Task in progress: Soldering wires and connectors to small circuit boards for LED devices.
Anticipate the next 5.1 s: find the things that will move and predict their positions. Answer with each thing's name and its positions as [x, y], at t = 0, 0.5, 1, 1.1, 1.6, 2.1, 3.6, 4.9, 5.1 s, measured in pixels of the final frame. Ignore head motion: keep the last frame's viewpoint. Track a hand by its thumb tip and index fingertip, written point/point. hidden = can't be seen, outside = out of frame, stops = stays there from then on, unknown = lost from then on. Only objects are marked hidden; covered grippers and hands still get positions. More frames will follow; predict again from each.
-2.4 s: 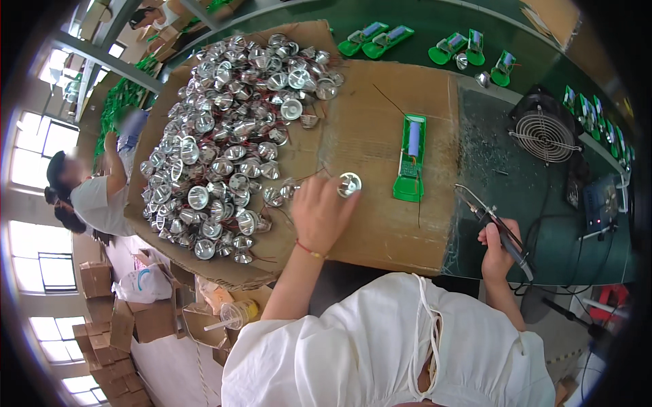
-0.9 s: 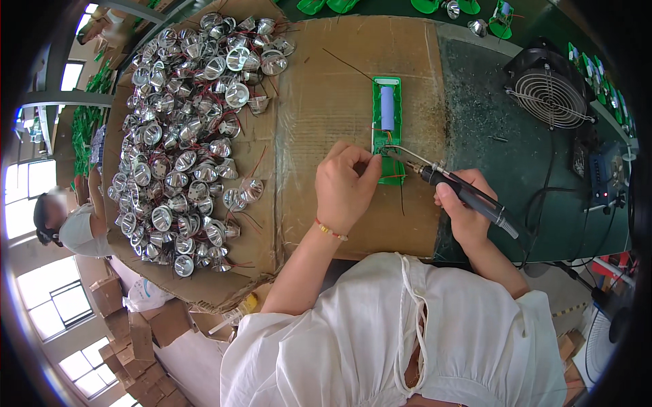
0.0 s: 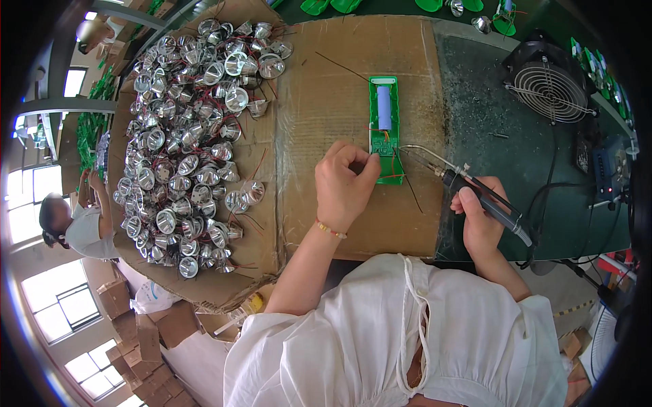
soldering iron with solder feeder: [479, 196] [488, 200] [470, 196] [466, 194] [482, 195] [506, 193] [508, 183] [497, 208] [487, 206]
green housing with battery and board: [385, 130] [385, 130] [385, 130] [385, 130] [385, 130] [389, 127] outside stops
silver LED reflector with wires: hidden [367, 192] hidden hidden hidden [375, 202] outside stops
left hand: [374, 155]/[368, 161] [384, 177]/[379, 164] [380, 169]/[373, 169] [379, 168]/[373, 169] [378, 168]/[372, 170] [367, 164]/[363, 171] [276, 71]/[252, 72] [376, 155]/[371, 156] [386, 159]/[380, 158]
right hand: [464, 186]/[468, 182] [471, 189]/[473, 185] [449, 187]/[455, 183] [447, 186]/[453, 183] [466, 183]/[469, 179] [489, 178]/[491, 174] [495, 167]/[496, 166] [478, 195]/[485, 188] [468, 197]/[475, 188]

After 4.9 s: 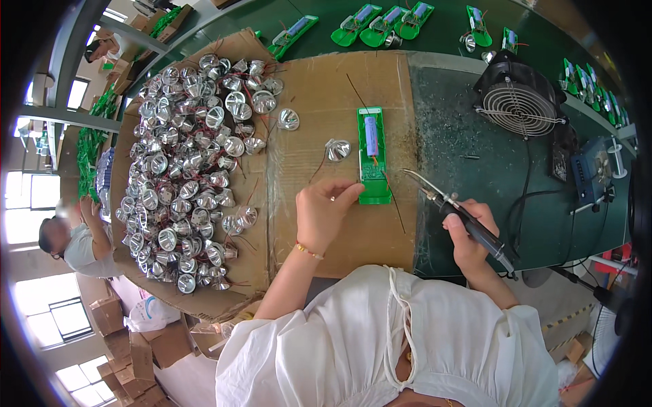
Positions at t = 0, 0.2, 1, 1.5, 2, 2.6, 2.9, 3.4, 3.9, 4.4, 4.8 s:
soldering iron with solder feeder: [469, 224] [458, 222] [451, 201] [464, 201] [466, 211] [453, 211] [452, 211] [470, 211] [472, 201] [470, 210] [476, 206]
green housing with battery and board: [373, 156] [373, 156] [373, 156] [373, 156] [373, 156] [373, 156] [373, 156] [373, 156] [358, 44] [364, 15] [364, 15]
green housing with battery and board: [357, 24] [357, 24] [357, 24] [357, 24] [357, 24] [357, 24] [357, 24] [357, 24] [357, 24] [406, 9] [370, 89]
green housing with battery and board: [384, 25] [384, 25] [384, 25] [384, 25] [384, 25] [384, 25] [384, 25] [384, 25] [384, 25] [428, 18] [407, 93]
silver LED reflector with wires: hidden hidden [352, 212] [352, 213] [339, 199] hidden hidden hidden [360, 89] [361, 32] [361, 32]
left hand: [355, 183]/[352, 184] [365, 186]/[361, 186] [371, 181]/[357, 189] [371, 181]/[358, 191] [367, 187]/[357, 182] [370, 182]/[364, 180] [372, 182]/[366, 186] [371, 182]/[366, 184] [350, 67]/[347, 72] [405, 38]/[401, 30] [373, 132]/[369, 123]
right hand: [449, 213]/[456, 206] [439, 216]/[447, 207] [428, 192]/[433, 190] [446, 190]/[449, 188] [449, 201]/[452, 198] [433, 204]/[439, 201] [432, 203]/[437, 201] [451, 199]/[456, 197] [459, 190]/[464, 190] [447, 199]/[456, 192] [454, 193]/[460, 189]

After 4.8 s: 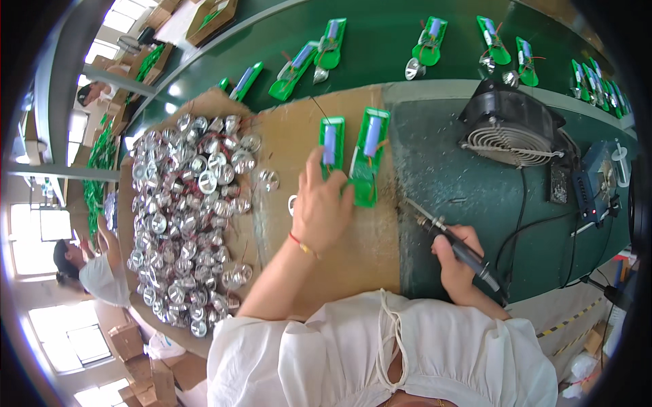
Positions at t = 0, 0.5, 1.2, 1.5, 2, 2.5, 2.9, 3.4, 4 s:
soldering iron with solder feeder: [461, 249] [466, 250] [421, 273] [411, 263] [411, 261] [410, 264] [422, 264] [422, 266] [412, 260]
green housing with battery and board: [331, 153] [324, 214] stops
green housing with battery and board: [369, 156] [365, 195] stops
left hand: [347, 186]/[343, 177] [278, 239]/[286, 221] [316, 236]/[314, 235] [321, 235]/[319, 236] [324, 234]/[321, 236] [328, 235]/[324, 238] stops
right hand: [436, 238]/[443, 232] [449, 237]/[453, 230] [398, 265]/[406, 257] [384, 256]/[393, 248] [388, 252]/[398, 248] [386, 256]/[396, 252] [397, 254]/[408, 248] [399, 256]/[408, 251] [389, 251]/[398, 246]

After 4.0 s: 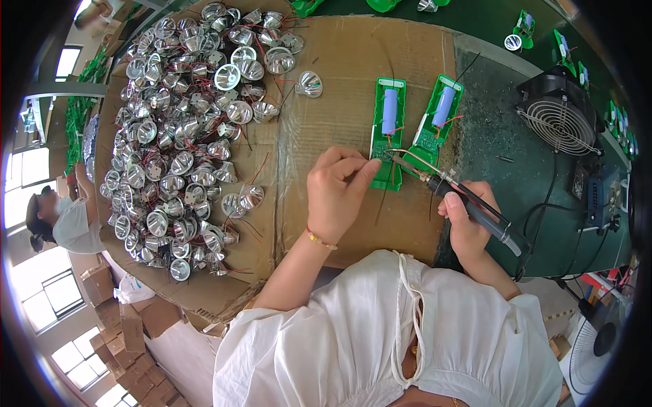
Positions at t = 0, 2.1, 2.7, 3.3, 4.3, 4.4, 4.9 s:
soldering iron with solder feeder: [470, 208] [501, 208] [522, 205] [514, 213] [491, 209] stops
green housing with battery and board: [388, 133] [386, 126] [533, 39] stops
silver LED reflector with wires: hidden [377, 204] [516, 40] stops
left hand: [376, 167]/[367, 168] [359, 166]/[352, 171] [403, 9]/outside [345, 117]/[323, 122] [402, 145]/[396, 148] [407, 143]/[399, 147] [408, 144]/[399, 148]
right hand: [449, 192]/[455, 190] [488, 195]/[491, 191] [514, 188]/[515, 185] [508, 197]/[508, 193] [470, 194]/[477, 186] stops

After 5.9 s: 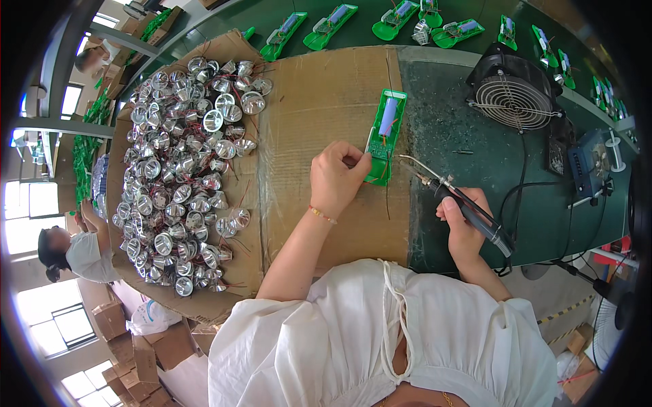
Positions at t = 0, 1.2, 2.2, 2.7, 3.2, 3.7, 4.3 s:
soldering iron with solder feeder: [470, 212] [465, 207] [461, 205] [469, 206] [478, 210] [477, 200] [476, 205]
green housing with battery and board: [384, 137] [384, 137] [384, 137] [384, 137] [384, 137] [385, 46] [370, 29]
green housing with battery and board: [395, 19] [395, 19] [395, 19] [395, 19] [395, 19] [395, 19] [419, 49]
silver LED reflector with wires: hidden hidden hidden hidden hidden [369, 87] [388, 37]
left hand: [366, 155]/[359, 161] [367, 153]/[361, 160] [377, 170]/[372, 171] [377, 168]/[371, 167] [373, 170]/[368, 165] [366, 63]/[364, 68] [380, 86]/[375, 86]
right hand: [446, 198]/[451, 193] [444, 195]/[450, 187] [435, 193]/[442, 189] [446, 192]/[452, 187] [455, 193]/[460, 188] stops

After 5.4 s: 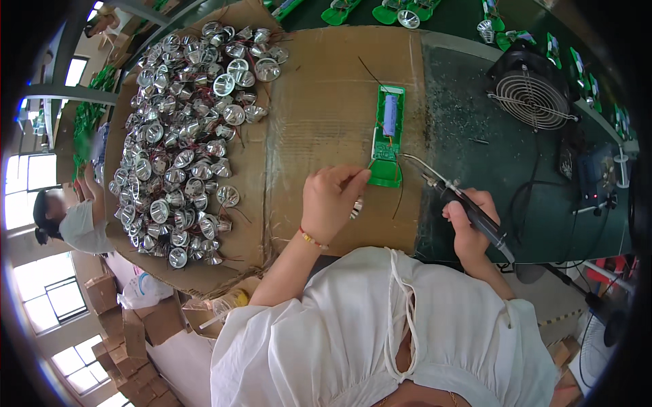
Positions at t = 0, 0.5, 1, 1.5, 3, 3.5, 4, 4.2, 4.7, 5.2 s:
soldering iron with solder feeder: [474, 215] [465, 208] [472, 209] [467, 205] [484, 198] [475, 201] [486, 192] [485, 190] [486, 191] [476, 204]
green housing with battery and board: [387, 135] [387, 135] [387, 135] [387, 135] [452, 68] [432, 9] [465, 9] stops
silver LED reflector with wires: [356, 208] hidden hidden hidden [427, 110] [446, 27] stops
silver LED reflector with wires: hidden hidden hidden hidden hidden hidden hidden hidden [238, 96] [357, 178]
left hand: [364, 173]/[362, 174] [378, 163]/[371, 171] [377, 162]/[370, 172] [376, 158]/[368, 166] [421, 87]/[415, 90] [414, 12]/[402, 15] [345, 104]/[327, 115] [261, 54]/[248, 65] [232, 98]/[232, 103] [373, 148]/[367, 142]
right hand: [453, 204]/[460, 196] [441, 196]/[447, 189] [452, 194]/[459, 190] [445, 192]/[451, 187] [464, 181]/[468, 182] [456, 188]/[463, 185] [471, 179]/[475, 178] [471, 176]/[474, 174] [473, 174]/[475, 174] [455, 190]/[462, 186]

